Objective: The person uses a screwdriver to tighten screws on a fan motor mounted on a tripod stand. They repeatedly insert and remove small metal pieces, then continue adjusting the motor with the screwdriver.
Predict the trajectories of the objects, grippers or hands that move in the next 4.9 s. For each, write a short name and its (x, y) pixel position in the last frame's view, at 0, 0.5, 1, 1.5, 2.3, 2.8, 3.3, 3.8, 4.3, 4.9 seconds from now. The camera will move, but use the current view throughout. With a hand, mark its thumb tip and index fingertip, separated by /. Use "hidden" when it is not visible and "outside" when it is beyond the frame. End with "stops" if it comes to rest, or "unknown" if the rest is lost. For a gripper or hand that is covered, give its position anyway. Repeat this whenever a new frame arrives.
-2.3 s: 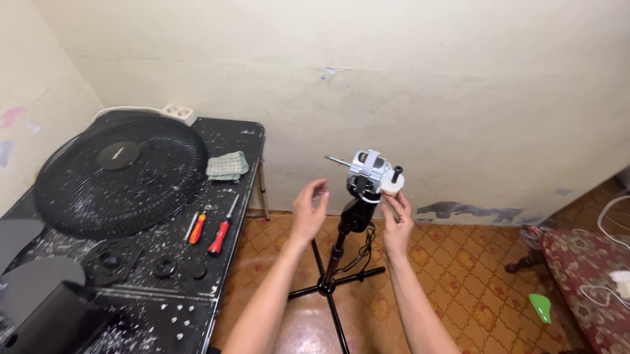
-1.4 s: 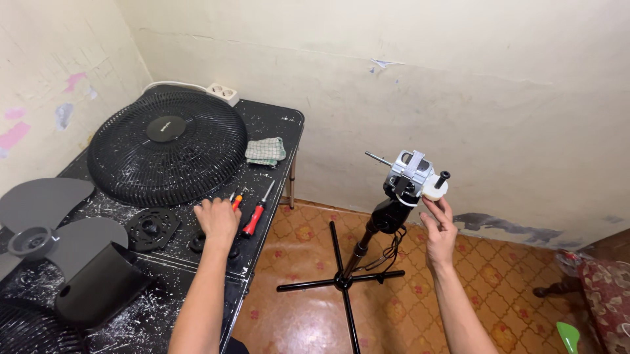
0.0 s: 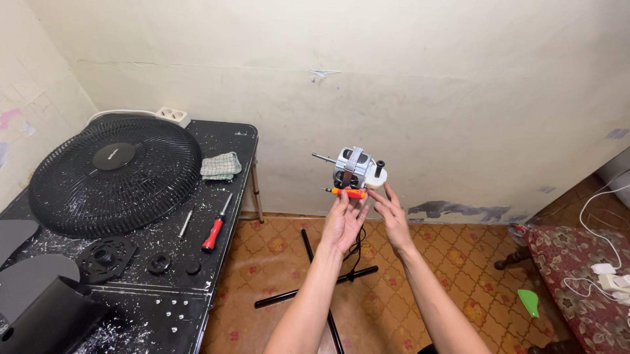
red screwdriver with orange collar: (349, 193) (350, 197) (408, 205) (396, 200) (393, 199) (389, 201) (387, 200) (386, 199) (384, 197) (384, 193)
left hand: (340, 192)/(349, 188) (345, 195)/(355, 189) (324, 192)/(349, 192) (320, 192)/(350, 191) (322, 191)/(348, 190) (369, 201)/(344, 192) (368, 197)/(341, 191) (373, 193)/(340, 188) stops
right hand: (379, 204)/(371, 192) (359, 206)/(356, 189) (420, 213)/(419, 203) (408, 207)/(407, 197) (405, 209)/(403, 195) (410, 200)/(392, 203) (399, 217)/(402, 198) (400, 209)/(396, 203) (401, 205)/(395, 203) (401, 204)/(399, 196)

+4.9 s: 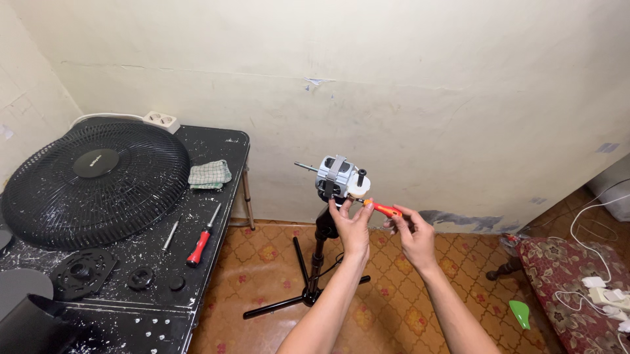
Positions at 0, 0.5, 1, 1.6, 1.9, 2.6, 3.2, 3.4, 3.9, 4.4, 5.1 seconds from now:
right hand: (396, 217)/(393, 208) (393, 222)/(393, 209) (397, 213)/(389, 215) (396, 222)/(394, 211) (397, 217)/(389, 224) (396, 224)/(395, 216) (390, 226)/(392, 215) (391, 224)/(392, 213) (390, 217)/(390, 221) (383, 225)/(386, 213) (401, 226)/(403, 212)

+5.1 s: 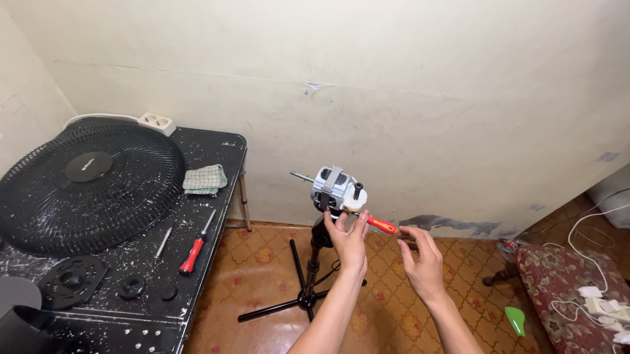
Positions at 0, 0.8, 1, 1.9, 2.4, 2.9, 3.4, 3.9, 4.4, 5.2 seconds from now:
right hand: (401, 241)/(403, 227) (395, 235)/(388, 239) (392, 233)/(391, 228) (400, 235)/(393, 230) (391, 241)/(393, 230) (398, 225)/(392, 230) (392, 226)/(391, 213) (387, 231)/(387, 222) (388, 238)/(393, 223) (384, 244)/(388, 225)

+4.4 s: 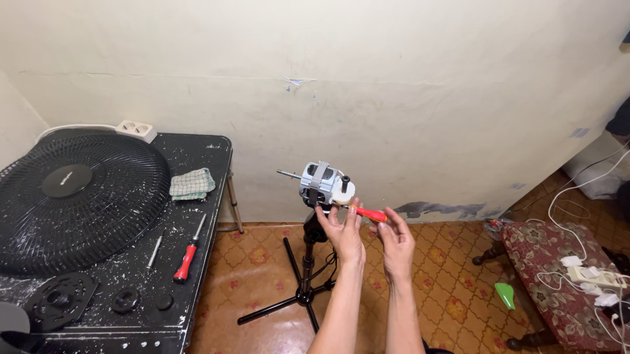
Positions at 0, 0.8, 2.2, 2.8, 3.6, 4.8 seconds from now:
right hand: (382, 224)/(385, 208) (378, 230)/(381, 211) (387, 218)/(379, 216) (384, 214)/(374, 212) (377, 219)/(372, 212) (375, 223)/(381, 209)

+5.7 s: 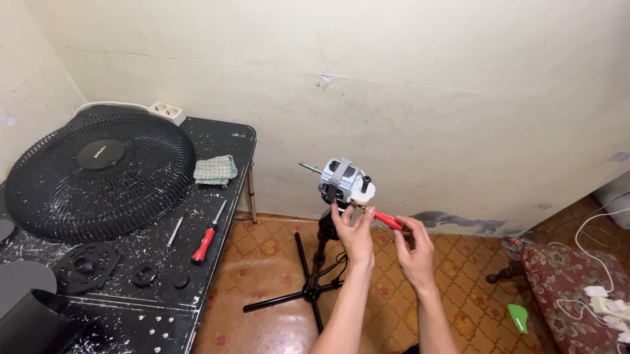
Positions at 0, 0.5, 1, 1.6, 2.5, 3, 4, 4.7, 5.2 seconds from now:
red screwdriver with orange collar: (382, 217) (379, 220) (377, 221) (380, 218) (373, 213) (370, 212) (367, 217) (370, 220) (370, 222)
left hand: (371, 211)/(335, 202) (370, 212)/(334, 201) (369, 214)/(334, 202) (370, 212)/(334, 202) (315, 179)/(303, 165) (327, 167)/(332, 159) (336, 171)/(342, 162) stops
right hand: (396, 230)/(400, 217) (392, 231)/(393, 222) (395, 230)/(387, 227) (394, 230)/(392, 221) (382, 224)/(379, 209) (372, 218)/(377, 210) (363, 222)/(376, 216) (374, 223)/(378, 219) (362, 224)/(377, 223)

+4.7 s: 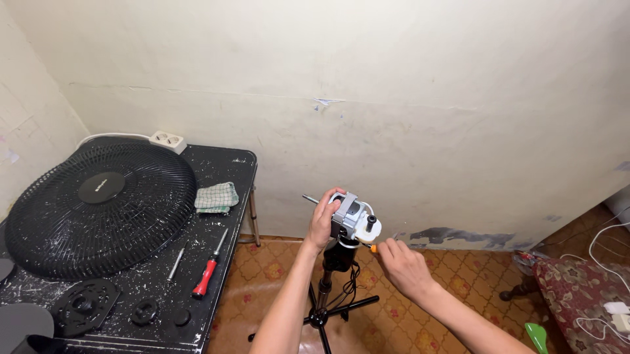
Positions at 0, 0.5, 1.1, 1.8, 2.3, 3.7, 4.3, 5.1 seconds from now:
red screwdriver with orange collar: (375, 250) (376, 251) (384, 255) (383, 256) (385, 257) hidden (378, 279) (258, 271)
left hand: (337, 202)/(344, 192) (337, 203)/(344, 194) (337, 202)/(341, 190) (334, 204)/(350, 196) (333, 203)/(348, 195) (336, 203)/(347, 197) (364, 274)/(355, 266) (259, 280)/(254, 272)
right hand: (380, 253)/(384, 249) (367, 253)/(384, 252) (376, 256)/(379, 254) (397, 266)/(386, 245) (386, 264)/(385, 246) (374, 253)/(380, 260) (378, 263)/(373, 262) (374, 251)/(392, 220)

